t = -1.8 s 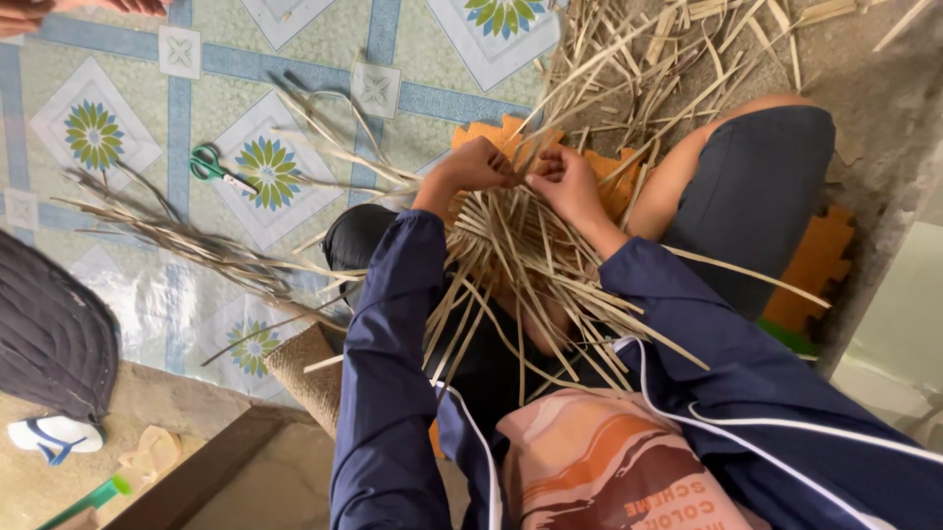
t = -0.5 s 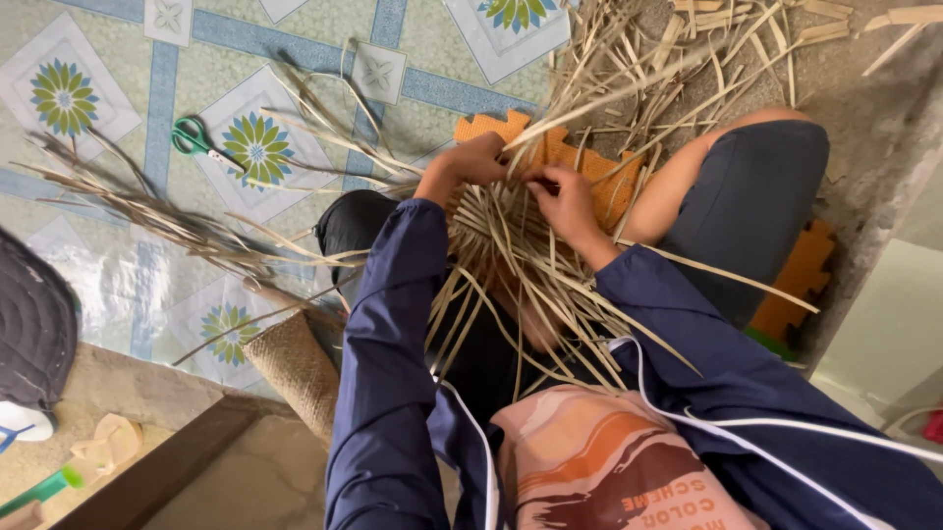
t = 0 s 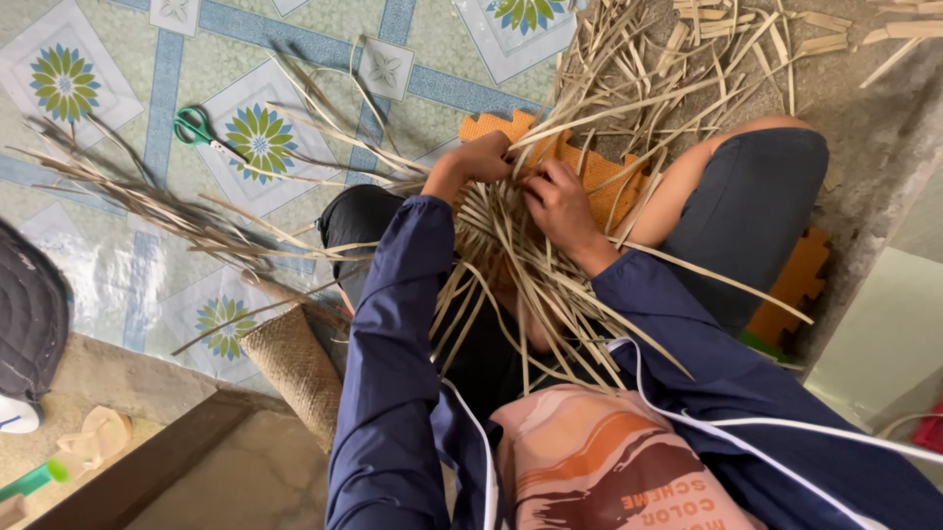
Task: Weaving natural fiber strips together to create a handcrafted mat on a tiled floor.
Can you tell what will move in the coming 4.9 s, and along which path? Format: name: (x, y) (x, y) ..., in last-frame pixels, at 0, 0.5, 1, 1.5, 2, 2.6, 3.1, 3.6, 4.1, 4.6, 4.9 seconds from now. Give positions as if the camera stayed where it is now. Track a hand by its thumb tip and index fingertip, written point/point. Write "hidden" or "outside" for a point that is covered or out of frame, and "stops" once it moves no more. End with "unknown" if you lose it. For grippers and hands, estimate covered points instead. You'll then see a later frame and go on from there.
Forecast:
left hand: (514, 168)/(507, 172) (524, 178)/(508, 176) (517, 178)/(510, 179) (522, 174)/(518, 178) (530, 177)/(521, 175) (527, 182)/(512, 175) (531, 164)/(522, 87) (506, 199)/(496, 158) (503, 224)/(489, 195) (528, 247)/(495, 197) (527, 242)/(497, 200)
right hand: (525, 196)/(524, 182) (533, 170)/(554, 141) (523, 197)/(521, 173) (526, 205)/(527, 184) (537, 186)/(533, 177) (605, 53)/(592, 48) (505, 299)/(487, 281) (533, 195)/(529, 189) (496, 174)/(479, 165) (473, 154)/(476, 151) (472, 164)/(471, 165)

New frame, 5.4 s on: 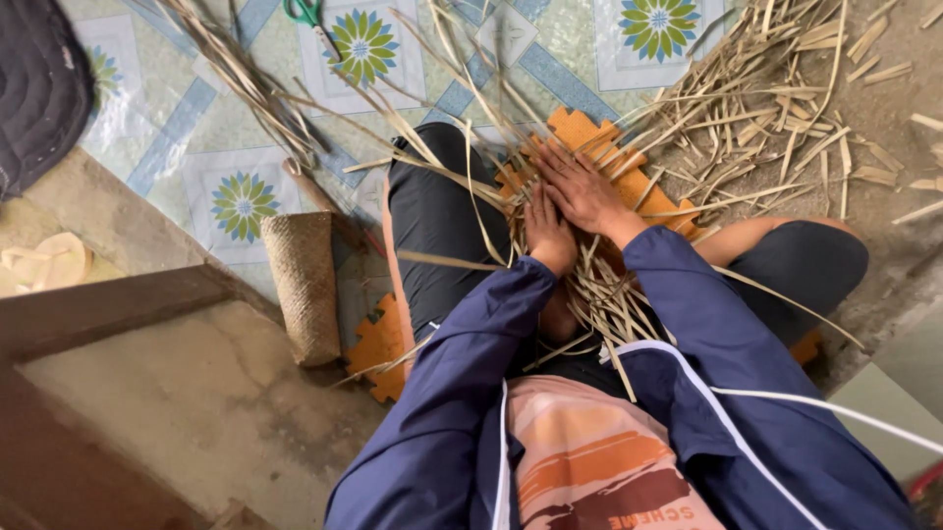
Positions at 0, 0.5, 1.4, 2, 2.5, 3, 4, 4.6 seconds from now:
left hand: (568, 224)/(560, 203) (569, 226)/(566, 201) (585, 244)/(577, 200) (581, 236)/(581, 204) (594, 231)/(557, 182) (588, 226)/(554, 176) (529, 172)/(521, 137) (289, 167)/(284, 180)
right hand: (545, 186)/(532, 160) (554, 198)/(553, 165) (542, 145)/(536, 133) (599, 196)/(603, 189) (582, 223)/(571, 197) (576, 220)/(571, 198) (565, 218)/(558, 194) (727, 202)/(728, 178)

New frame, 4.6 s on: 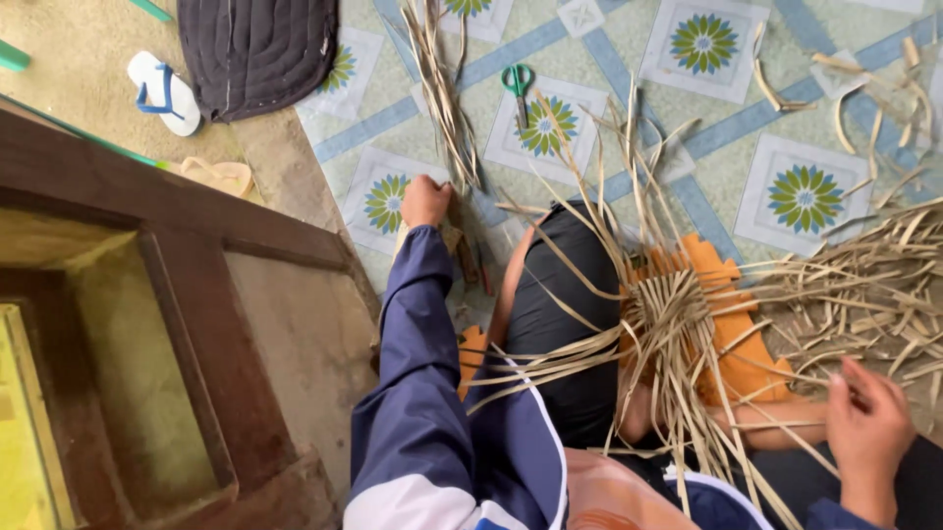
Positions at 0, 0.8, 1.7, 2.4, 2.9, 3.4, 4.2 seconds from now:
single long dried fiber strip: (439, 147) (459, 23) (896, 361) (893, 357) (881, 342) (862, 344) (859, 356)
left hand: (448, 187)/(438, 196) (606, 134)/(618, 133) (881, 372)/(863, 367) (817, 341)/(824, 354) (727, 221)/(750, 249) (811, 338)/(814, 337) (848, 350)/(854, 350)
right hand: (840, 375)/(848, 354) (838, 366)/(844, 353) (890, 379)/(882, 366) (942, 392)/(920, 376) outside (881, 400)/(920, 352) (877, 371)/(875, 361)

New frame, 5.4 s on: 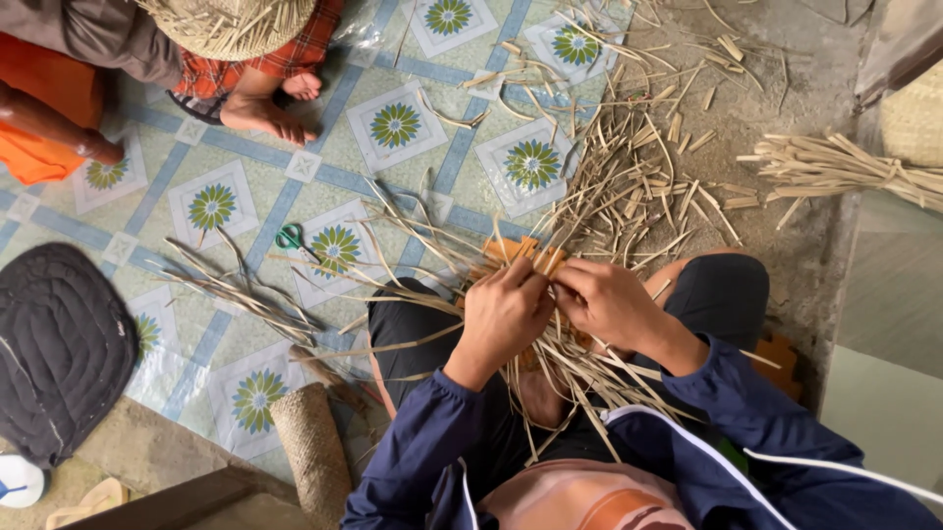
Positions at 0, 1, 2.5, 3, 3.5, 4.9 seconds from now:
partly woven fiber mat with long loose ends: (542, 317) (542, 317) (542, 317) (542, 317) (542, 317) (525, 294)
single long dried fiber strip: (545, 269) (551, 266) (532, 214) (454, 168) (407, 210) (529, 255)
left hand: (546, 293)/(538, 293) (524, 277)/(531, 257) (560, 214)/(562, 214) (404, 155)/(411, 152) (525, 234)/(517, 243) (526, 259)/(526, 257)
right hand: (550, 289)/(558, 289) (580, 294)/(582, 286) (556, 213)/(511, 211) (565, 246)/(571, 274) (727, 316)/(743, 300) (535, 267)/(535, 257)

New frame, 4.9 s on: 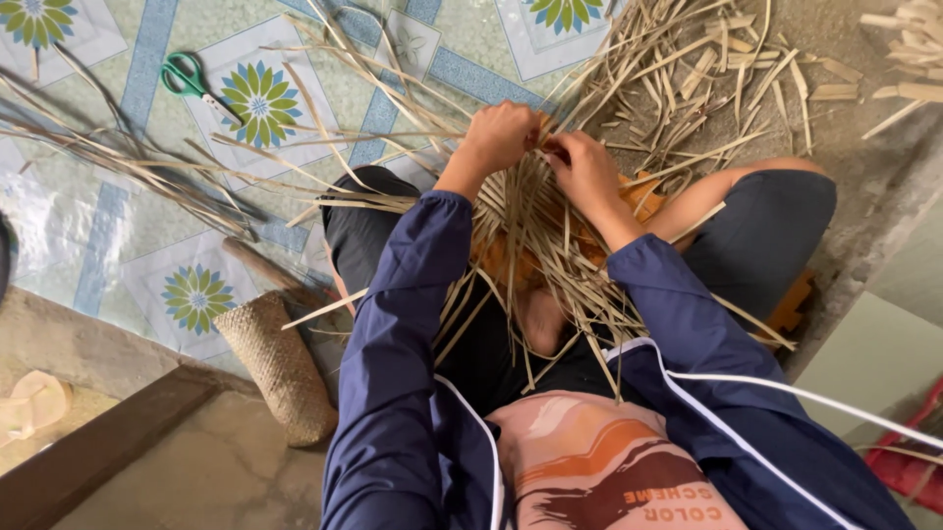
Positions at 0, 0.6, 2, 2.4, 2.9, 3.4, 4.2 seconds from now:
right hand: (543, 159)/(545, 144) (536, 160)/(540, 154) (540, 159)/(544, 152) (540, 157)/(547, 150) (540, 156)/(547, 152) (542, 161)/(548, 153) (529, 183)/(542, 146)

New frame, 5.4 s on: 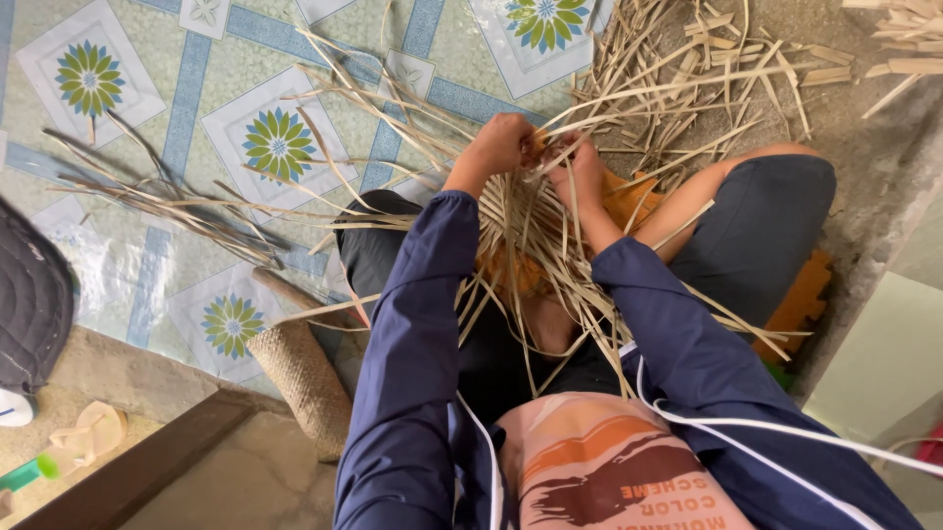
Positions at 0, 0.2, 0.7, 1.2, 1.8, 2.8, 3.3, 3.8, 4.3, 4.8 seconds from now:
partly woven fiber mat with long loose ends: (519, 200) (518, 201) (517, 202) (513, 202) (521, 208) (527, 209) (530, 196) (523, 202) (529, 205) (541, 200)
left hand: (532, 158)/(528, 148) (532, 165)/(526, 145) (534, 161)/(524, 145) (530, 152)/(522, 142) (534, 164)/(524, 143) (513, 134)/(507, 86) (521, 127)/(511, 129) (519, 147)/(518, 138) (531, 148)/(533, 135) (538, 145)/(531, 142)
right hand: (540, 158)/(556, 140) (544, 153)/(554, 141) (540, 160)/(542, 158) (536, 177)/(534, 169) (535, 156)/(545, 150) (522, 145)/(513, 137) (528, 146)/(514, 125) (521, 142)/(510, 129) (524, 141)/(511, 131) (564, 103)/(557, 95)

